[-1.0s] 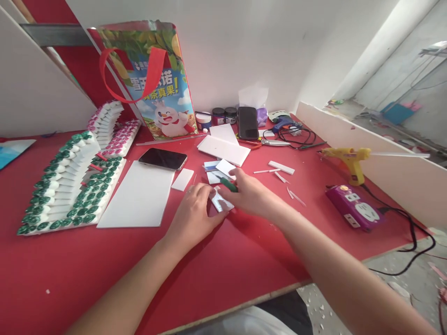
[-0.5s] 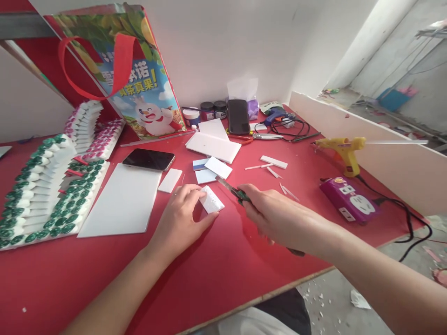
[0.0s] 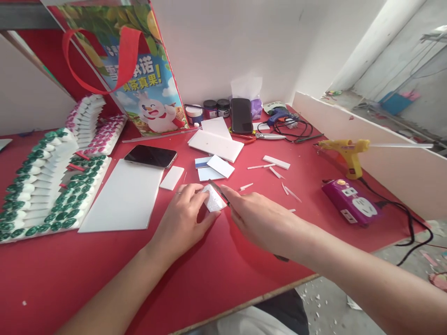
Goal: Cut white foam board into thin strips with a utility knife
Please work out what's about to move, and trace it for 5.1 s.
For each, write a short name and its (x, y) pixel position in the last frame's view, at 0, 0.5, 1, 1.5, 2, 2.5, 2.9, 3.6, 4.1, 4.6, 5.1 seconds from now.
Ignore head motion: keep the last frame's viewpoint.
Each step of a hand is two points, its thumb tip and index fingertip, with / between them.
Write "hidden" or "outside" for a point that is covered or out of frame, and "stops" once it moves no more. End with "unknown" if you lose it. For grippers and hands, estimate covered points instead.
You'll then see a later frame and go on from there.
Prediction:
green and black utility knife: (234, 207) (227, 206) (230, 209) (232, 213) (234, 216) (253, 233) (285, 197) (235, 175) (235, 170) (237, 174) (239, 168)
small white foam board piece: (214, 198) (213, 198) (212, 199) (212, 198) (212, 198) (212, 199) (215, 194) (210, 172) (207, 173) (197, 172) (211, 164)
small white foam board piece: (214, 200) (213, 200) (212, 200) (212, 200) (213, 200) (212, 201) (215, 196) (198, 178) (198, 184) (190, 192) (190, 177)
left hand: (219, 209)/(212, 199) (219, 208)/(211, 200) (216, 206)/(215, 198) (218, 208)/(214, 197) (217, 208)/(214, 200) (215, 208)/(215, 194) (214, 209)/(207, 173) (202, 190)/(190, 158) (199, 187)/(198, 168) (188, 177)/(189, 180) (190, 179)/(184, 168)
right hand: (236, 211)/(223, 188) (232, 209)/(219, 189) (237, 211)/(224, 198) (253, 228)/(234, 211) (284, 265)/(239, 217) (277, 254)/(250, 219) (266, 193)/(268, 197) (214, 177)/(225, 179) (216, 176)/(218, 172) (218, 166)/(218, 173) (219, 166)/(226, 165)

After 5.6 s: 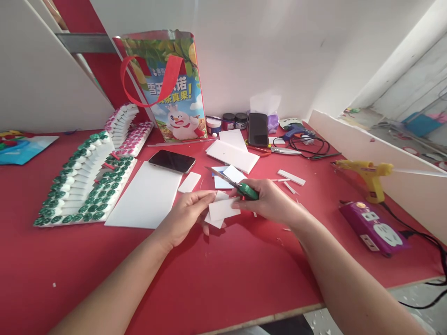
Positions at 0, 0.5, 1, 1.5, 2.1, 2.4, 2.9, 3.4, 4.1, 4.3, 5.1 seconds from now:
green and black utility knife: (244, 190) (245, 181) (250, 181) (260, 178) (252, 185) (247, 188) (254, 180) (254, 181) (241, 202) (246, 195) (243, 189)
small white foam board piece: (224, 208) (226, 207) (225, 199) (235, 190) (225, 197) (223, 204) (223, 190) (222, 189) (222, 212) (224, 200) (225, 197)
small white foam board piece: (217, 212) (223, 210) (222, 202) (219, 193) (221, 200) (221, 205) (222, 190) (221, 190) (221, 213) (223, 201) (218, 195)
left hand: (220, 193)/(229, 196) (223, 197)/(236, 199) (220, 194)/(232, 190) (217, 190)/(224, 184) (220, 195)/(221, 182) (221, 198)/(223, 189) (216, 193)/(220, 180) (213, 190)/(217, 180) (216, 199)/(221, 189) (220, 198)/(225, 184) (218, 190)/(226, 188)
right hand: (235, 205)/(235, 199) (228, 196)/(234, 191) (229, 191)/(234, 185) (241, 180)/(247, 180) (231, 186)/(234, 193) (226, 198)/(239, 199) (232, 188)/(239, 188) (229, 192)/(241, 192) (222, 204)/(235, 210) (228, 195)/(229, 198) (224, 193)/(233, 199)

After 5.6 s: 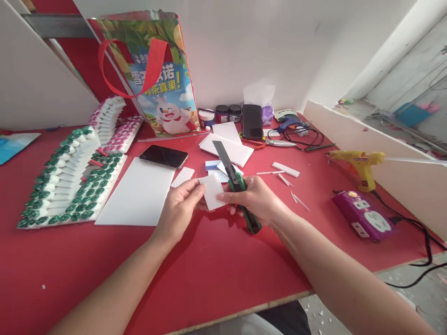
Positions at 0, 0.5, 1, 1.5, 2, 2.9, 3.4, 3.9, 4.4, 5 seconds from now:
green and black utility knife: (237, 186) (255, 176) (240, 187) (240, 187) (240, 187) (257, 201) (271, 205) (265, 207) (256, 167) (246, 169)
small white foam board piece: (213, 192) (231, 163) (211, 184) (205, 184) (215, 185) (223, 202) (223, 202) (223, 202) (177, 170) (173, 178)
small white foam board piece: (211, 192) (196, 183) (203, 189) (199, 186) (161, 176) (202, 202) (201, 205) (199, 207) stops
left hand: (209, 184)/(214, 189) (196, 176)/(198, 175) (209, 183)/(209, 178) (207, 182)/(203, 176) (164, 166)/(162, 170) (207, 199)/(208, 191) (231, 214)/(221, 195) (231, 217)/(219, 192) (189, 180)/(178, 150) (178, 187)/(176, 154)
right hand: (214, 197)/(226, 195) (235, 175)/(239, 173) (221, 193)/(225, 189) (219, 189)/(225, 188) (222, 192)/(231, 189) (242, 211)/(255, 209) (265, 210)/(276, 216) (261, 216)/(272, 221) (246, 178)/(257, 175) (240, 180)/(246, 175)

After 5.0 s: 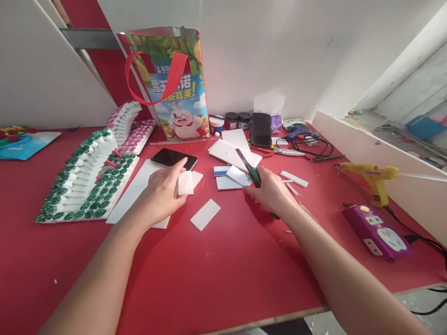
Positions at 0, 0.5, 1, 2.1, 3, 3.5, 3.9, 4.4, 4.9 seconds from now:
green and black utility knife: (254, 177) (260, 180) (258, 186) (238, 200) (247, 193) (238, 189) (245, 184) (280, 173) (277, 175)
small white foam board piece: (205, 214) (205, 214) (212, 198) (208, 191) (209, 191) (220, 197) (221, 199) (219, 191) (219, 186)
small white foam board piece: (238, 176) (242, 176) (236, 172) (213, 194) (223, 190) (227, 197) (226, 196) (255, 169) (257, 171)
left hand: (187, 191)/(187, 159) (209, 200)/(205, 183) (219, 200)/(215, 192) (216, 187)/(213, 181) (214, 193)/(219, 176) (218, 192)/(224, 191) (217, 189)/(225, 189) (213, 186)/(223, 182) (211, 186)/(221, 180)
right hand: (248, 187)/(254, 183) (247, 191)/(256, 184) (243, 181)/(247, 182) (218, 200)/(228, 200) (230, 196)/(234, 192) (225, 215)/(227, 184) (232, 195)/(234, 184) (260, 168)/(268, 169) (261, 167)/(266, 167)

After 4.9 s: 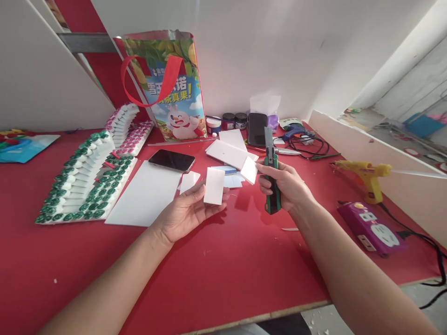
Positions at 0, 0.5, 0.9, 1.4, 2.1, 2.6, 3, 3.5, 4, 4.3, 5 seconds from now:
green and black utility knife: (272, 173) (269, 169) (257, 172) (251, 175) (250, 175) (253, 180) (255, 180) (252, 183) stops
small white foam board piece: (214, 185) (218, 183) (222, 187) (223, 188) (224, 191) (227, 193) (230, 190) (227, 192) (223, 192) (222, 199) (224, 198)
small white foam board piece: (249, 169) (240, 174) (230, 185) (225, 189) (225, 190) (228, 192) (231, 189) (227, 191) (224, 192) (222, 198) (225, 197)
left hand: (207, 185)/(217, 180) (210, 187)/(219, 180) (214, 190)/(224, 182) (217, 191)/(226, 183) (216, 194)/(226, 193) (218, 192)/(232, 198) (214, 189)/(232, 200) (223, 196)/(226, 198) (220, 194)/(222, 185) (219, 199)/(222, 191) (219, 199)/(223, 185)
right hand: (256, 166)/(261, 166) (249, 169)/(255, 168) (239, 177)/(245, 177) (235, 183)/(239, 181) (234, 181)/(240, 181) (236, 182)/(240, 184) (239, 179)/(247, 182) (235, 180)/(242, 185) (231, 184)/(241, 186) (235, 185)/(242, 192) (232, 195)/(242, 194)

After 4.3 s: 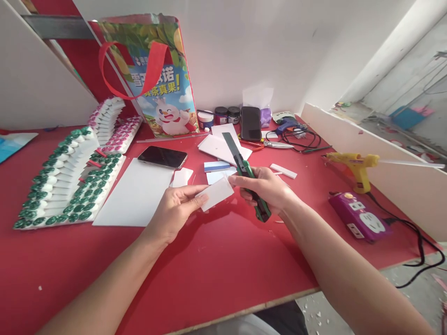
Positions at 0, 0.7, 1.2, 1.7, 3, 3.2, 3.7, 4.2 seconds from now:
green and black utility knife: (247, 177) (244, 176) (242, 185) (240, 187) (246, 214) (242, 214) (241, 216) (243, 221)
small white foam board piece: (215, 195) (218, 194) (218, 202) stops
small white foam board piece: (216, 194) (219, 193) (219, 201) stops
left hand: (212, 194)/(216, 187) (212, 194)/(216, 181) (218, 202)/(217, 192) (220, 208)/(220, 206) (219, 209)/(223, 209) (219, 209)/(223, 210) (220, 209)/(223, 211) (219, 208)/(224, 208)
right hand: (228, 179)/(236, 187) (226, 190)/(236, 189) (225, 194)/(241, 197) (225, 199)/(241, 200) (247, 219)/(234, 193) (246, 220)/(233, 193) (249, 225)/(233, 199) (263, 242)/(242, 213)

